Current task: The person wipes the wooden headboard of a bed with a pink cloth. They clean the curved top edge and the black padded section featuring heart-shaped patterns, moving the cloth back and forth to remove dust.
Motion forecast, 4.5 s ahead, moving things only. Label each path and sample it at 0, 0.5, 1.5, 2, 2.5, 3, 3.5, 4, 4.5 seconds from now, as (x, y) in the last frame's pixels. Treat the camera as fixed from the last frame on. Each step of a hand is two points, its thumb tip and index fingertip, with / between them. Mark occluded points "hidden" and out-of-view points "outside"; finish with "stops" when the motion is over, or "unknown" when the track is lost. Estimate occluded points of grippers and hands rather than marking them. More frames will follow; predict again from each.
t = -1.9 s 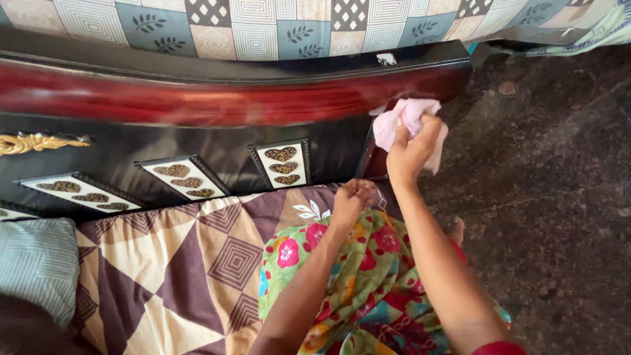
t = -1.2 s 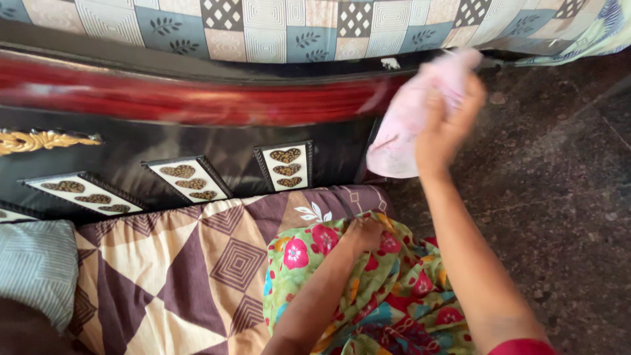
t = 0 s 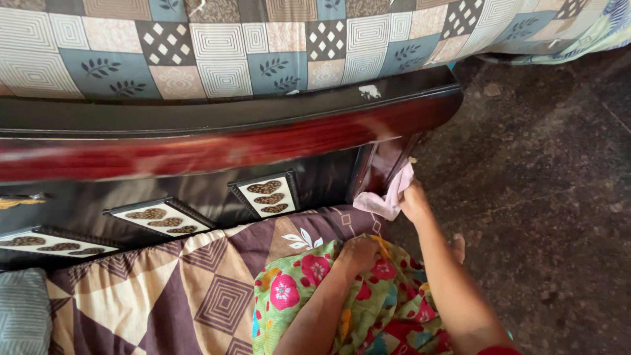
pink cloth: (389, 195) (389, 186) (378, 176) (364, 195) (347, 184) (340, 187) (334, 205) (295, 173) (227, 180)
left hand: (381, 256)/(375, 250) (375, 249)/(364, 224) (381, 242)/(368, 222) (378, 247)/(365, 220) (380, 239)/(371, 220) (398, 253)/(389, 229) outside outside (105, 348)/(79, 354)
right hand: (404, 170)/(396, 165) (387, 176)/(402, 157) (375, 171)/(383, 161) (368, 205)/(367, 193) (359, 196)/(354, 182) (352, 192)/(349, 184) (346, 207)/(337, 194) (293, 173)/(307, 150) (207, 203)/(197, 183)

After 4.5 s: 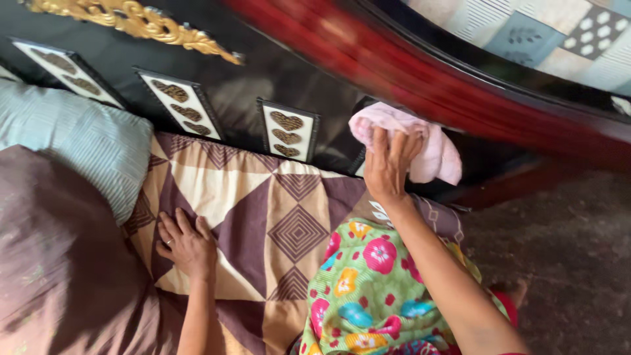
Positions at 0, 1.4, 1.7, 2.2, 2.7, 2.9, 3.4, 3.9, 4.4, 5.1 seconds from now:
pink cloth: (406, 136) (299, 90) (366, 121) (289, 90) (300, 99) (310, 114) (355, 166) (295, 167) (349, 184) (366, 180)
right hand: (369, 146)/(379, 124) (296, 108)/(280, 78) (351, 135)/(347, 103) (279, 114)/(265, 94) (296, 98)/(283, 79) (290, 109)/(297, 95) (336, 173)/(325, 161) (305, 163)/(293, 151) (369, 200)/(366, 199) (363, 183)/(364, 169)

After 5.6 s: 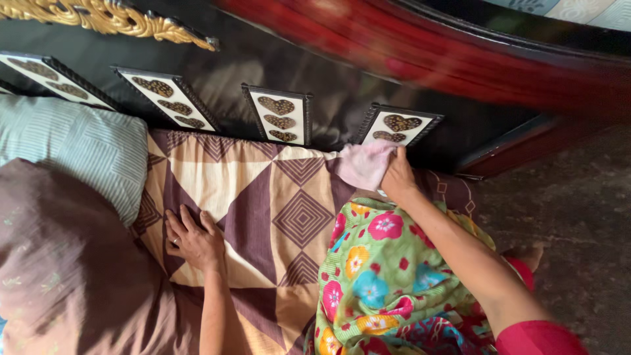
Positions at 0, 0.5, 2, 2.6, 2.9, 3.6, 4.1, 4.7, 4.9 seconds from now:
pink cloth: (363, 164) (436, 161) (476, 157) (424, 167) (370, 163) (333, 150) (261, 94) (210, 72) (228, 112)
right hand: (373, 169)/(368, 157) (435, 163)/(435, 154) (461, 153)/(476, 135) (415, 171)/(421, 164) (361, 174)/(367, 163) (334, 159)/(325, 141) (268, 108)/(255, 80) (225, 88)/(207, 63) (249, 117)/(239, 101)

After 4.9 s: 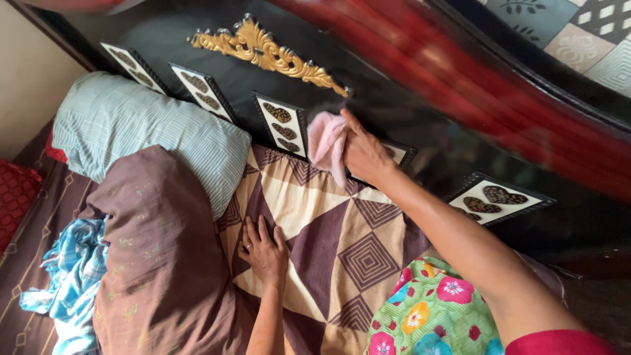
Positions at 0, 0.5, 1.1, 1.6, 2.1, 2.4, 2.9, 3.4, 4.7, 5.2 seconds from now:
pink cloth: (327, 143) (309, 137) (326, 153) (312, 146) (310, 134) (304, 174) (327, 134) (323, 174) (390, 166) (485, 202)
right hand: (345, 152)/(340, 135) (325, 144)/(315, 125) (343, 166)/(342, 153) (332, 162)/(328, 146) (328, 153)/(328, 143) (334, 186)/(336, 176) (354, 147)/(349, 136) (347, 185)/(346, 175) (406, 185)/(407, 170) (495, 222)/(498, 201)

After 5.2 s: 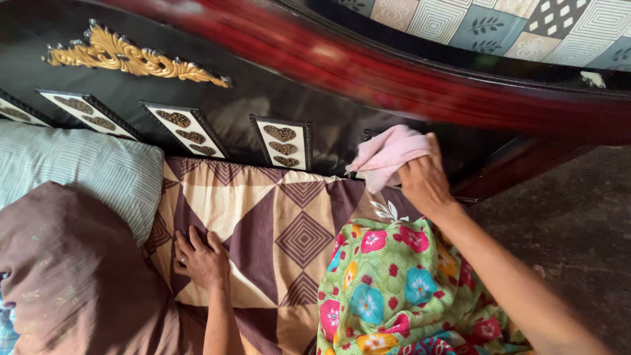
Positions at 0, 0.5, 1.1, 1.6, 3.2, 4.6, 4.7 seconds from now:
pink cloth: (387, 155) (343, 145) (473, 199) (488, 231) (203, 294) (223, 38) (245, 35)
left hand: (209, 233)/(190, 227) (212, 233)/(190, 228) (221, 233)/(201, 230) (449, 254)/(416, 196) (218, 299)/(207, 288) (301, 35)/(274, 4) (320, 15)/outside
right hand: (399, 170)/(397, 151) (361, 158)/(362, 151) (486, 216)/(487, 197) (509, 205)/(493, 193) unknown

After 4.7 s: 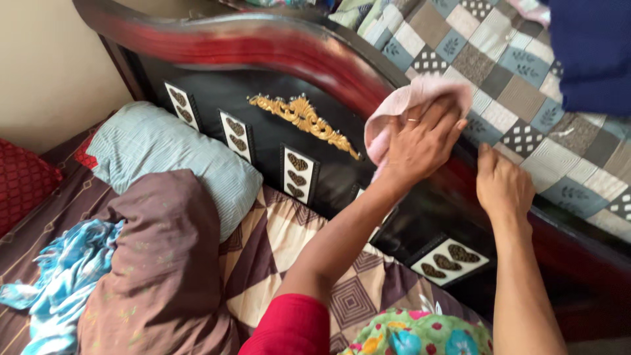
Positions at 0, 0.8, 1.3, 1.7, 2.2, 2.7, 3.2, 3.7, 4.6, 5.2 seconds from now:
pink cloth: (409, 116) (200, 40) (343, 106) (359, 128) (273, 63) (251, 90) (331, 109) (276, 104) (277, 113) (254, 96)
left hand: (462, 124)/(456, 105) (204, 28)/(194, 16) (388, 98)/(364, 87) (387, 110)/(379, 100) (291, 44)/(276, 31) (225, 60)/(216, 64) (367, 116)/(359, 106) (306, 93)/(297, 87) (302, 102)/(302, 98) (274, 82)/(275, 81)
right hand: (485, 147)/(485, 162) (513, 162)/(511, 176) (517, 156)/(517, 174) (514, 156)/(513, 170) (517, 147)/(514, 154) (513, 147)/(512, 160) (522, 154)/(521, 173) (518, 152)/(514, 169) (514, 148)/(512, 166) (513, 146)/(509, 167)

